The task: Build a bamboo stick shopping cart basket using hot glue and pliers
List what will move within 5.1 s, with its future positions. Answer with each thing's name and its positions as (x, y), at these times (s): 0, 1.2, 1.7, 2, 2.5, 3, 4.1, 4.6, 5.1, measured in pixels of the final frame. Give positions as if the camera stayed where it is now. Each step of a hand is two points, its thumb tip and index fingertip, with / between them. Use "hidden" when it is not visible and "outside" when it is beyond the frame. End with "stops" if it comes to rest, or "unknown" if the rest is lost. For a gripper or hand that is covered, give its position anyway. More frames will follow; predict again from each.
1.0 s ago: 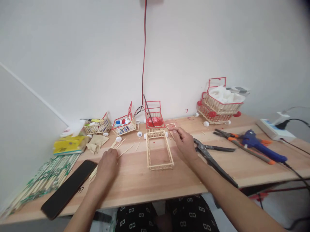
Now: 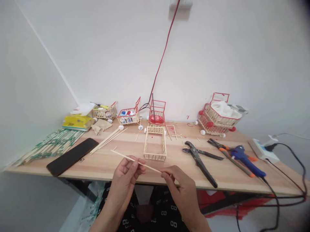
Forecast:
bamboo stick: (138, 162) (144, 152) (145, 152) (145, 152) (145, 152) (142, 149) (151, 159) (175, 159) (180, 159)
black cutting pliers: (200, 160) (200, 160) (200, 160) (200, 160) (200, 160) (200, 160) (199, 154) (201, 186) (195, 179)
left hand: (140, 161)/(137, 161) (142, 152)/(144, 153) (141, 151)/(145, 153) (142, 151)/(144, 153) (142, 153)/(144, 154) (139, 150)/(140, 151) (152, 161)/(148, 166) (175, 162)/(172, 165) (181, 165)/(177, 166)
right hand: (163, 173)/(160, 174) (169, 154)/(165, 152) (173, 157)/(167, 154) (172, 158)/(167, 155) (172, 158)/(167, 155) (178, 158)/(174, 152) (203, 160)/(203, 158) (203, 199)/(195, 193) (197, 191)/(193, 192)

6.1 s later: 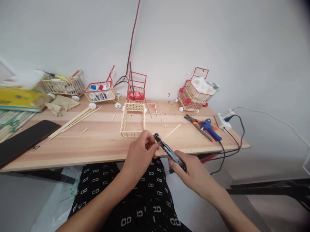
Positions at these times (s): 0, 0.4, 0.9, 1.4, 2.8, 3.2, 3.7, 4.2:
bamboo stick: (162, 141) (158, 141) (157, 141) (154, 142) (156, 144) (155, 144) (153, 141) (153, 142)
black cutting pliers: (172, 154) (171, 150) (170, 148) (168, 147) (167, 145) (166, 145) (164, 141) (164, 141)
left hand: (158, 144)/(154, 145) (153, 145)/(156, 150) (153, 144)/(155, 148) (151, 145)/(154, 147) (152, 148)/(153, 149) (152, 147)/(152, 149) (150, 145)/(151, 148) (151, 145)/(150, 147)
right hand: (171, 160)/(174, 166) (170, 155)/(175, 165) (169, 152)/(172, 159) (166, 151)/(168, 158) (164, 149)/(173, 160) (164, 149)/(174, 160) (162, 145)/(178, 155) (161, 145)/(177, 153)

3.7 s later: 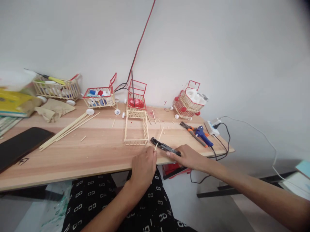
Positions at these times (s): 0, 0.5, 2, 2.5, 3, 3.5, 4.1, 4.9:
bamboo stick: (156, 148) (156, 149) (108, 130) (107, 131) (107, 133) hidden hidden hidden
short cut bamboo stick: hidden (146, 130) (146, 130) (151, 129) (156, 129) (131, 137) (129, 140) (132, 139)
black cutting pliers: (167, 148) (166, 148) (175, 131) stops
left hand: (154, 153)/(153, 155) (154, 152)/(153, 154) (108, 133)/(107, 136) (108, 134)/(107, 137) (106, 136)/(106, 138) (116, 138)/(120, 136) (121, 143)/(128, 139) (121, 143)/(127, 138)

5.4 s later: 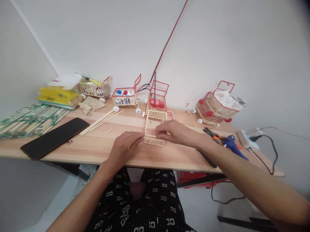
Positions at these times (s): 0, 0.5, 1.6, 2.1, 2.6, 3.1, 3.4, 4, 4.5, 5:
bamboo stick: hidden hidden (125, 126) (152, 100) (152, 106) (151, 104) (150, 104) stops
short cut bamboo stick: (152, 136) (153, 136) (158, 128) (161, 97) (155, 99) (156, 97) (154, 97) stops
left hand: (142, 139)/(145, 136) (142, 139)/(146, 136) (124, 128)/(125, 129) (155, 99)/(152, 105) (156, 105)/(152, 109) (155, 106)/(152, 110) (154, 106)/(151, 110) (152, 104)/(151, 107) stops
right hand: (160, 135)/(162, 140) (159, 135)/(162, 140) (160, 130)/(161, 134) (156, 102)/(157, 106) (153, 105)/(151, 106) (154, 108)/(150, 105) (153, 108)/(148, 104) (154, 108)/(148, 104) (151, 112)/(146, 105) (150, 113)/(149, 115)

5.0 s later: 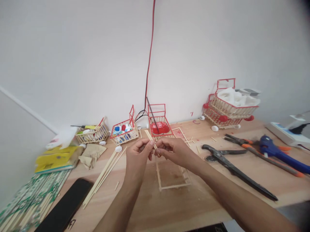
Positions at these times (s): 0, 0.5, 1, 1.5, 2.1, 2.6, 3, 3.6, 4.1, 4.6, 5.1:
bamboo stick: (151, 141) (147, 143) (146, 143) (147, 143) (150, 141) (154, 144) (157, 148) (155, 148) (156, 156) (172, 162) (173, 160)
short cut bamboo stick: (153, 140) (149, 142) (148, 142) (149, 142) (151, 141) (156, 144) (158, 148) (157, 148) (157, 156) (174, 163) (174, 161)
left hand: (155, 140)/(155, 147) (150, 139)/(151, 142) (150, 139)/(149, 143) (151, 140)/(150, 144) (154, 141)/(155, 144) (157, 144)/(159, 150) (162, 147)/(162, 151) (161, 147)/(160, 151) (167, 158)/(167, 162) (167, 162)/(168, 168) (169, 162)/(169, 167)
right hand: (157, 151)/(156, 154) (155, 152)/(153, 158) (153, 158)/(153, 156) (153, 158)/(156, 160) (152, 157)/(154, 161) (192, 152)/(189, 151) (237, 174)/(236, 172) (232, 169)/(228, 154) (231, 169)/(229, 165) stops

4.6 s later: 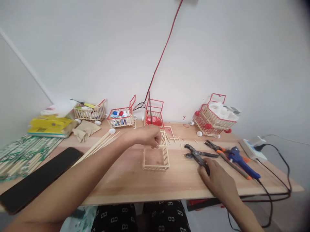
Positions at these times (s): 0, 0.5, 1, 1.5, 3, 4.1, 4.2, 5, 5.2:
bamboo stick: (158, 146) (159, 145) (160, 146) (161, 145) (161, 160) (163, 153) (161, 151) (180, 155) (180, 154)
short cut bamboo stick: (159, 147) (160, 146) (161, 146) (162, 146) (162, 161) (164, 154) (162, 152) (182, 155) (182, 155)
black cutting pliers: (201, 160) (201, 160) (200, 160) (200, 160) (200, 161) (201, 160) (201, 161) (211, 160) (245, 162)
left hand: (154, 146)/(154, 150) (156, 146)/(155, 149) (155, 146)/(154, 149) (155, 146)/(153, 149) (157, 161)/(155, 164) (163, 157)/(161, 162) (168, 152)/(165, 156) (187, 153)/(177, 152) (186, 153)/(177, 152)
right hand: (202, 165)/(202, 162) (203, 165)/(202, 163) (202, 165)/(202, 163) (203, 166)/(203, 163) (203, 166)/(203, 163) (203, 166)/(203, 163) (203, 166)/(204, 165) (212, 165)/(210, 163) (229, 163)/(225, 161)

